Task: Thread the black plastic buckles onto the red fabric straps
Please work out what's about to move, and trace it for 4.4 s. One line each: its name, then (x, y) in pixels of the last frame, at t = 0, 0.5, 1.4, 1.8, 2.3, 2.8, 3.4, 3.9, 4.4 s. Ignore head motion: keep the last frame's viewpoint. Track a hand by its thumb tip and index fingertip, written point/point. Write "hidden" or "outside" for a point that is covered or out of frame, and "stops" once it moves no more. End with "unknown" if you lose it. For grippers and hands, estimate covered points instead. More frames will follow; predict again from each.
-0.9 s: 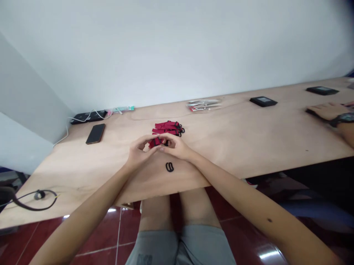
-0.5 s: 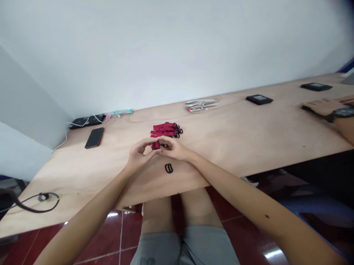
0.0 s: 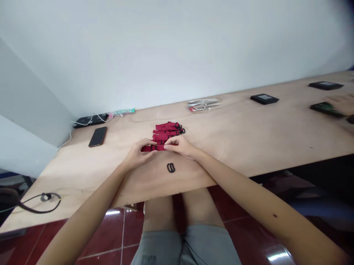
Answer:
red fabric strap: (153, 148) (150, 151) (148, 147) (151, 149) (154, 148) (161, 150) (160, 146) stops
black plastic buckle: (171, 168) (170, 168) (166, 142) (163, 143) (163, 147) (163, 152) (166, 150) (167, 151) hidden
left hand: (156, 150)/(157, 145) (158, 155)/(165, 152) (157, 145)/(158, 147) (159, 145)/(159, 147) (160, 146)/(161, 144) (162, 154)/(163, 148) (163, 151)/(160, 142) stops
right hand: (163, 148)/(164, 149) (173, 172)/(167, 165) (167, 141)/(166, 142) (165, 144)/(164, 144) (162, 144)/(171, 148) (167, 140)/(171, 139) (163, 146)/(163, 142) (162, 147)/(161, 142) (163, 146)/(165, 139)

